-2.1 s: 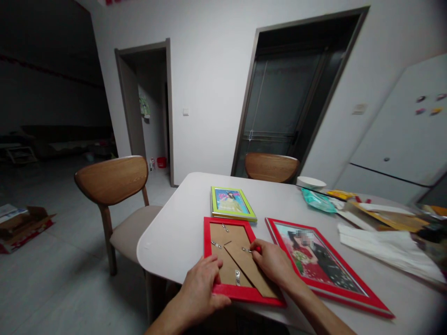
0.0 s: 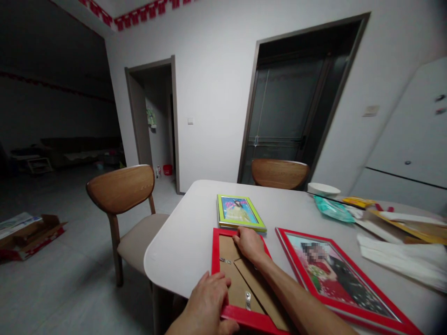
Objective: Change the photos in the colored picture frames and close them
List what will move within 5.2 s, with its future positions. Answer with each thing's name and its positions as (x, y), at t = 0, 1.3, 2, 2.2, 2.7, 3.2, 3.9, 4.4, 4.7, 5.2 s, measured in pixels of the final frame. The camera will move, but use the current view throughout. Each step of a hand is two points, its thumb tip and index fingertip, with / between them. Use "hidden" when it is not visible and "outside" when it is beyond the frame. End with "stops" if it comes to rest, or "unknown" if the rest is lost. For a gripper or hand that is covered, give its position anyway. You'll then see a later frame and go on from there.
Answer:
red picture frame: (246, 277) (343, 263) (338, 273) stops
green picture frame: (240, 212) (240, 212) (242, 212) (240, 212) (244, 247) (250, 276) (247, 274) stops
green frame's backing board: hidden hidden hidden hidden (245, 260) (249, 272) (245, 273) (240, 272) (249, 261) (240, 274)
left hand: (236, 334)/(232, 286) (326, 294)/(308, 256) (240, 235)/(238, 217) (235, 238)/(235, 225) (234, 238)/(224, 219) (224, 271)/(215, 241) (219, 278)/(212, 249) stops
right hand: (236, 234)/(238, 236) (353, 248)/(343, 249) (265, 228)/(263, 221) (260, 223)/(259, 221) (259, 263)/(253, 239) (226, 322)/(213, 299) (264, 264)/(259, 265) (239, 260)/(236, 262) (221, 259)/(221, 266) (236, 239)/(234, 243)

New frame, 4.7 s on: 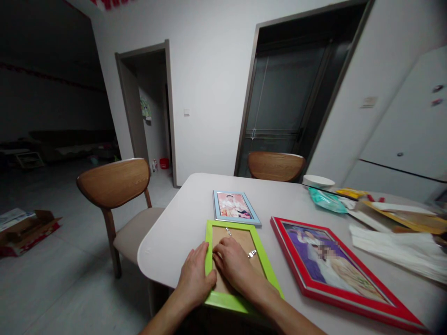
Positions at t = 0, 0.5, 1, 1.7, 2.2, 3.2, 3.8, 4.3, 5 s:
green picture frame: (239, 266) (238, 268) (241, 268) (240, 270) (241, 274) (246, 268) (251, 263) (247, 272) (244, 275)
green frame's backing board: (243, 255) (234, 267) (237, 269) (236, 265) (235, 258) (178, 257) (171, 256) stops
photo of girl in yellow dress with paper insert: hidden hidden hidden hidden hidden (245, 265) (221, 231) (210, 261) (217, 256)
left hand: (211, 271)/(207, 244) (211, 272)/(207, 244) (211, 271)/(207, 243) (211, 272)/(207, 244) (216, 261)/(214, 253) (183, 252)/(182, 234) (213, 256)/(214, 230) (191, 273)/(187, 252) (210, 295)/(219, 257)
right hand: (215, 252)/(215, 259) (231, 232)/(229, 236) (229, 234)/(225, 233) (239, 281)/(232, 268) (244, 265)/(233, 249) (267, 251)/(266, 229) (269, 243)/(269, 223) (265, 259)/(260, 247) (227, 246)/(227, 228)

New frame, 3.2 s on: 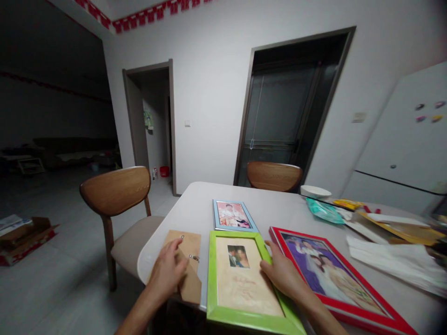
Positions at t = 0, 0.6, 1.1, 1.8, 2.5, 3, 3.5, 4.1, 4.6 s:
photo of girl in yellow dress with paper insert: (244, 274) (221, 239) (210, 271) (216, 265) (247, 261) (243, 275) (241, 275) (232, 273) (242, 273)
left hand: (184, 260)/(183, 242) (213, 263)/(215, 238) (192, 281)/(188, 260) (210, 304)/(219, 265) (221, 267)/(210, 244) outside/(236, 284) outside/(239, 289) (167, 296)/(170, 269) (175, 282)/(173, 261)
right hand: (266, 261)/(265, 239) (267, 252)/(268, 232) (264, 269)/(259, 257) (226, 254)/(227, 236) (259, 250)/(250, 235) (257, 258)/(247, 245) (255, 263)/(254, 260) (231, 263)/(229, 245) (192, 283)/(190, 252)

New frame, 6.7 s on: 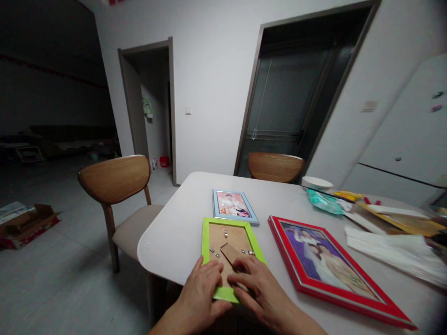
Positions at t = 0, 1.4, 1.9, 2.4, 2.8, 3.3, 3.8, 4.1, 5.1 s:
green picture frame: (234, 259) (232, 258) (234, 259) (233, 264) (235, 263) (236, 265) (238, 267) (239, 268) (253, 244)
green frame's backing board: (232, 255) (230, 254) (230, 259) (230, 263) (234, 263) (235, 266) (237, 266) (238, 269) hidden
left hand: (227, 309)/(226, 280) (225, 305)/(220, 287) (223, 309)/(222, 283) (222, 316)/(223, 282) (222, 317)/(222, 286) (222, 314)/(221, 289) (223, 315)/(224, 289) (224, 318)/(226, 287) (264, 255)/(254, 243)
right hand: (238, 282)/(229, 283) (214, 251)/(208, 255) (223, 234)/(219, 234) (221, 224)/(224, 224) (225, 226)/(230, 221) (225, 227)/(229, 222) (227, 227)/(229, 222) (227, 227)/(226, 221) (259, 253)/(245, 250)

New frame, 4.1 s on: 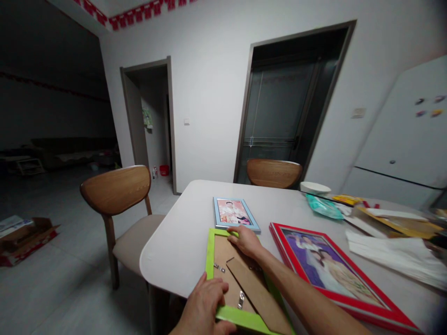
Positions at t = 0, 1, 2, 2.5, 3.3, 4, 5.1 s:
green picture frame: (242, 278) (253, 251) (304, 260) (325, 264) stops
photo of girl in yellow dress with paper insert: hidden (256, 240) (304, 255) (324, 261) stops
light blue picture frame: (235, 213) (235, 213) (238, 212) (235, 244) (225, 249) (228, 259) (229, 259)
blue frame's backing board: hidden hidden hidden hidden (225, 248) (227, 257) (229, 257)
pink portrait photo with paper insert: (234, 212) (234, 212) (237, 211) (235, 242) hidden hidden hidden
left hand: (229, 331)/(230, 298) (263, 261)/(254, 251) (262, 244)/(253, 226) (247, 297)/(236, 263) (203, 254)/(198, 237) (214, 295)/(215, 272) (217, 299)/(217, 279)
right hand: (229, 236)/(228, 230) (260, 260)/(247, 258) unknown

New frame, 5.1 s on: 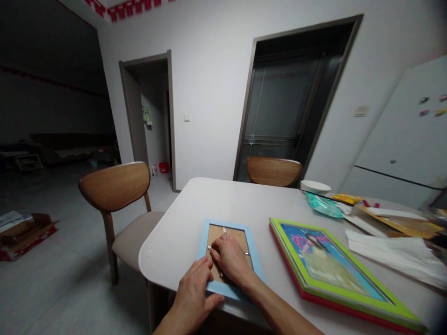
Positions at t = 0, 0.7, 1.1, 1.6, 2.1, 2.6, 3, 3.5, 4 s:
light blue picture frame: (229, 258) (231, 261) (231, 261) (232, 262) (239, 277) (234, 261) (242, 258) (243, 261) (241, 267)
blue frame's backing board: (229, 255) (230, 259) (230, 260) (229, 260) (225, 247) (181, 249) (173, 248) stops
pink portrait photo with paper insert: hidden hidden hidden hidden hidden (232, 258) (239, 256) (213, 233) (206, 253)
left hand: (216, 297)/(217, 277) (218, 299)/(217, 277) (218, 300)/(217, 280) (218, 300)/(218, 278) (210, 259)/(206, 239) (165, 249)/(162, 239) (198, 266)/(195, 243) (215, 252)/(215, 230) (185, 266)/(185, 254)
right hand: (214, 247)/(212, 249) (246, 247)/(242, 246) (228, 233)/(225, 232) (228, 248)/(226, 237) (229, 248)/(224, 238) (253, 258)/(252, 241) (264, 246)/(261, 231) (261, 250)/(262, 231) (261, 263)/(258, 249)

